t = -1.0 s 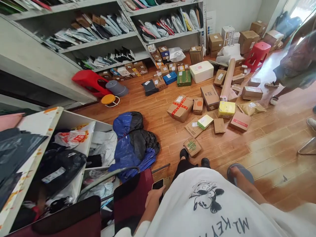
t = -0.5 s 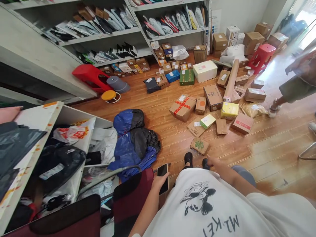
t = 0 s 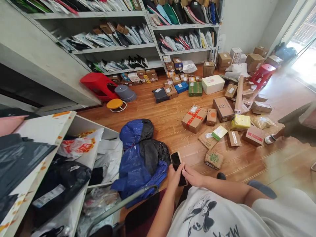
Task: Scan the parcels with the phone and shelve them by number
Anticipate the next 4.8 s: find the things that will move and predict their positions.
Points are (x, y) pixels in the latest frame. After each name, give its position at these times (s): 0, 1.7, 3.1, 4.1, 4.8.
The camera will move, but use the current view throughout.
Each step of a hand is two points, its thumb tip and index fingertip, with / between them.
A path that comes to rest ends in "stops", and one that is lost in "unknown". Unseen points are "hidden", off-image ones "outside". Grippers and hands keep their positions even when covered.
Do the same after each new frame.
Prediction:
smartphone: (178, 169) (169, 89) (152, 79) (152, 81) (148, 75)
right hand: (181, 172)/(176, 168) (169, 84)/(171, 86) unknown

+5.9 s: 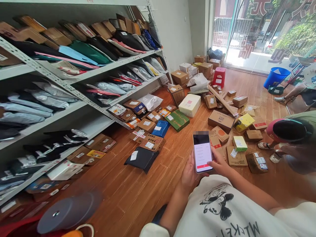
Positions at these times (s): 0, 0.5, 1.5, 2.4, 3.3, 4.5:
smartphone: (202, 152) (203, 152) (202, 153) (201, 153) (201, 151) (182, 148)
left hand: (193, 154)/(193, 147) (192, 153)/(194, 146) (192, 154)/(196, 147) (194, 154)/(197, 146) (197, 155)/(193, 144) (174, 153)/(175, 145)
right hand: (206, 163)/(202, 149) (205, 165)/(202, 149) (210, 170)/(203, 154) (206, 156)/(200, 153) (204, 162)/(199, 148) (183, 140)/(181, 147)

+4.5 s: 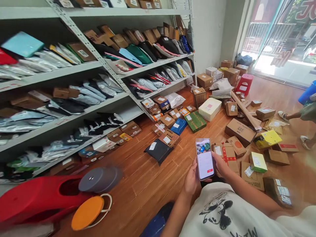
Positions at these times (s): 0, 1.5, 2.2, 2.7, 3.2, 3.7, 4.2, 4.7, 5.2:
smartphone: (205, 159) (187, 111) (184, 120) (183, 118) (183, 117) (183, 118) (183, 118) (184, 118) (185, 120)
left hand: (197, 162)/(198, 152) (186, 110)/(188, 111) (183, 120)/(184, 120) (181, 118)/(182, 118) (182, 117)/(183, 118) (182, 117)/(183, 118) (182, 118)/(183, 118) (182, 118)/(183, 118) (183, 119)/(184, 120)
right hand: (209, 152)/(204, 157) (190, 107)/(187, 111) (186, 117)/(185, 119) (185, 115)/(183, 117) (183, 119)/(183, 117) (183, 120)/(184, 117) (184, 120)/(183, 117) (185, 120)/(185, 116) (185, 117)/(185, 118)

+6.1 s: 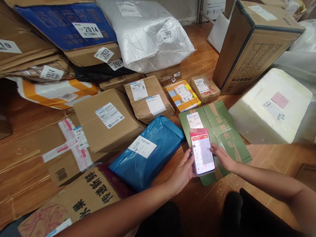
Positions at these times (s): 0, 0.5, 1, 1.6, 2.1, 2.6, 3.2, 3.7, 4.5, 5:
smartphone: (202, 153) (204, 154) (200, 138) (199, 137) (205, 147) (202, 157) (185, 156) (186, 153) (196, 148) (200, 148)
left hand: (197, 155)/(197, 147) (198, 155)/(198, 149) (195, 140)/(196, 135) (194, 140)/(195, 134) (200, 151)/(201, 144) (193, 147)/(202, 146) (192, 158)/(192, 154) (184, 148)/(194, 149) (189, 144)/(200, 143) (198, 150)/(204, 149)
right hand: (208, 149)/(204, 151) (208, 149)/(203, 150) (208, 131)/(202, 139) (207, 131)/(200, 138) (201, 131)/(204, 130) (207, 132)/(194, 138) (244, 138)/(239, 143) (244, 137)/(243, 141) (198, 143)/(194, 137) (196, 133)/(199, 131)

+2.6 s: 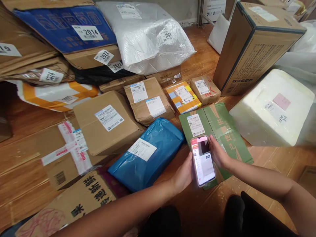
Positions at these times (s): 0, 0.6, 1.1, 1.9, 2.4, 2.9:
smartphone: (203, 161) (186, 159) (187, 156) (196, 151) (201, 151) (199, 149)
left hand: (194, 150)/(203, 149) (193, 161)/(192, 156) (185, 151)/(194, 151) (190, 147)/(201, 146) (199, 153)/(205, 151) (195, 149)/(203, 145)
right hand: (208, 135)/(195, 141) (245, 140)/(240, 144) (245, 139)/(244, 143) (198, 146)/(195, 140) (197, 136)/(200, 134) (204, 144)/(199, 145)

